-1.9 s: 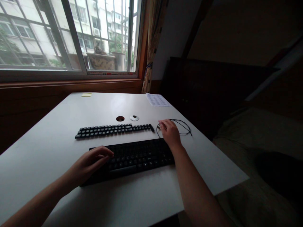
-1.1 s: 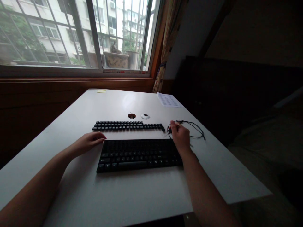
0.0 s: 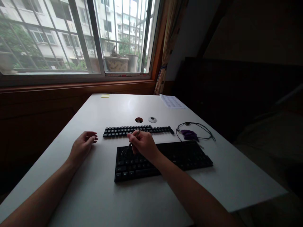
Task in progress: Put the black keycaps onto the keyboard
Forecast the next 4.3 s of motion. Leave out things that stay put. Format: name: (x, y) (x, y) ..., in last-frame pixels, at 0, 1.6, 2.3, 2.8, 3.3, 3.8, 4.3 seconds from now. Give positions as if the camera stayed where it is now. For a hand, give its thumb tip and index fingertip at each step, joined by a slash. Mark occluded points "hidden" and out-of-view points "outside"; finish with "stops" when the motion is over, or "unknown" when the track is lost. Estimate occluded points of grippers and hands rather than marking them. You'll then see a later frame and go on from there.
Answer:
wire keycap puller: (132, 143) (120, 151) (127, 149) (124, 151) (130, 149) (130, 149) (132, 147)
left hand: (97, 136)/(97, 135) (115, 156)/(115, 155) (114, 156)/(117, 155) (114, 156)/(116, 155) (115, 155)/(119, 155) (118, 163)/(121, 159) (116, 158)/(117, 156)
right hand: (129, 136)/(132, 143) (111, 155)/(121, 161) (121, 148)/(123, 158) (117, 151)/(123, 160) (125, 146)/(126, 157) (124, 147)/(126, 158) (126, 144)/(126, 155)

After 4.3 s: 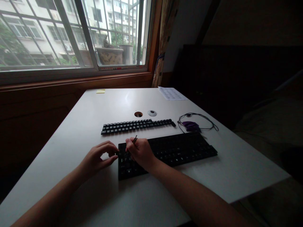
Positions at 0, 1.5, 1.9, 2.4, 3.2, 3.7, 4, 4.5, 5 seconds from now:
wide black keycap: (117, 153) (104, 137) stops
left hand: (116, 156)/(118, 154) (101, 142)/(104, 138) (100, 142)/(105, 138) (99, 142)/(104, 136) (102, 143)/(106, 137) stops

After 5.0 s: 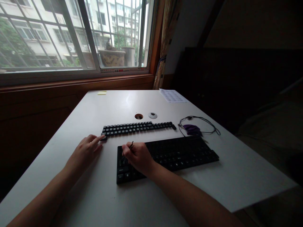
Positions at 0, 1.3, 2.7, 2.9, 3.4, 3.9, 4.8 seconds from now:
wire keycap puller: (130, 148) (133, 146) (130, 147) (124, 156) (133, 143) (134, 143) (135, 141)
left hand: (101, 145)/(105, 137) (98, 141)/(98, 138) (113, 162)/(118, 163) (113, 162)/(120, 161) (114, 163)/(121, 164) (115, 162)/(122, 160) (120, 165)/(125, 160)
right hand: (123, 147)/(126, 157) (127, 143)/(129, 155) (125, 146)/(131, 157) (119, 158)/(125, 163) (129, 139)/(131, 153) (129, 140)/(131, 153) (130, 136)/(129, 149)

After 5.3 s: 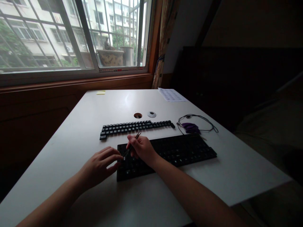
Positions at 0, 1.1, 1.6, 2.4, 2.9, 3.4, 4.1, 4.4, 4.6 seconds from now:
small black keycap: (124, 158) (117, 151) (117, 151) (119, 150) (115, 147) (107, 142) stops
left hand: (119, 163)/(123, 161) (117, 154)/(118, 151) (117, 154)/(117, 151) (117, 152)/(120, 148) (115, 150)/(117, 146) (107, 144)/(107, 141) stops
right hand: (129, 136)/(127, 149) (129, 136)/(125, 145) (129, 138)/(125, 145) (127, 140)/(124, 148) (127, 139)/(126, 148) (126, 140)/(125, 148) stops

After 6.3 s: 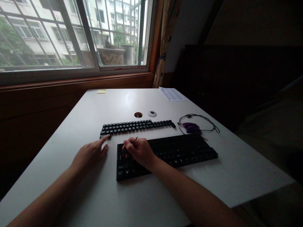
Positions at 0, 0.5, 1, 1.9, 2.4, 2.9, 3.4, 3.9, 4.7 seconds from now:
wire keycap puller: (131, 144) (131, 144) (131, 144) (131, 145) (131, 145) (131, 145) (131, 145) (131, 145) (138, 141)
left hand: (107, 146)/(108, 136) (106, 145)/(108, 135) (107, 145)/(109, 134) (104, 144)/(105, 133) (103, 144)/(104, 136) (103, 144)/(104, 136) (106, 145)/(108, 134) (107, 145)/(108, 135) (110, 148)/(111, 144)
right hand: (125, 142)/(124, 150) (125, 142)/(124, 150) (125, 142)/(124, 150) (125, 142)/(124, 150) (125, 142)/(124, 150) (125, 142)/(124, 150) (124, 142)/(123, 150) (125, 142)/(124, 150) (131, 138)/(137, 151)

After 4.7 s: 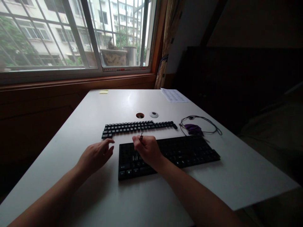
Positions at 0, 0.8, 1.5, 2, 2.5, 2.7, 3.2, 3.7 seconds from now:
small black keycap: hidden hidden (135, 159) (135, 157) (129, 158) (127, 158) (123, 156) (120, 153)
left hand: (112, 148)/(113, 144) (117, 160)/(119, 158) (118, 159)/(119, 158) (119, 159)/(122, 158) (122, 163)/(126, 157) (121, 162)/(126, 157) (121, 159)/(124, 156) (118, 157)/(120, 154)
right hand: (133, 138)/(139, 151) (131, 139)/(136, 150) (133, 138)/(136, 151) (135, 133)/(137, 147) (134, 135)/(133, 148) (132, 138)/(130, 149) (132, 138)/(130, 149) (132, 137)/(128, 146)

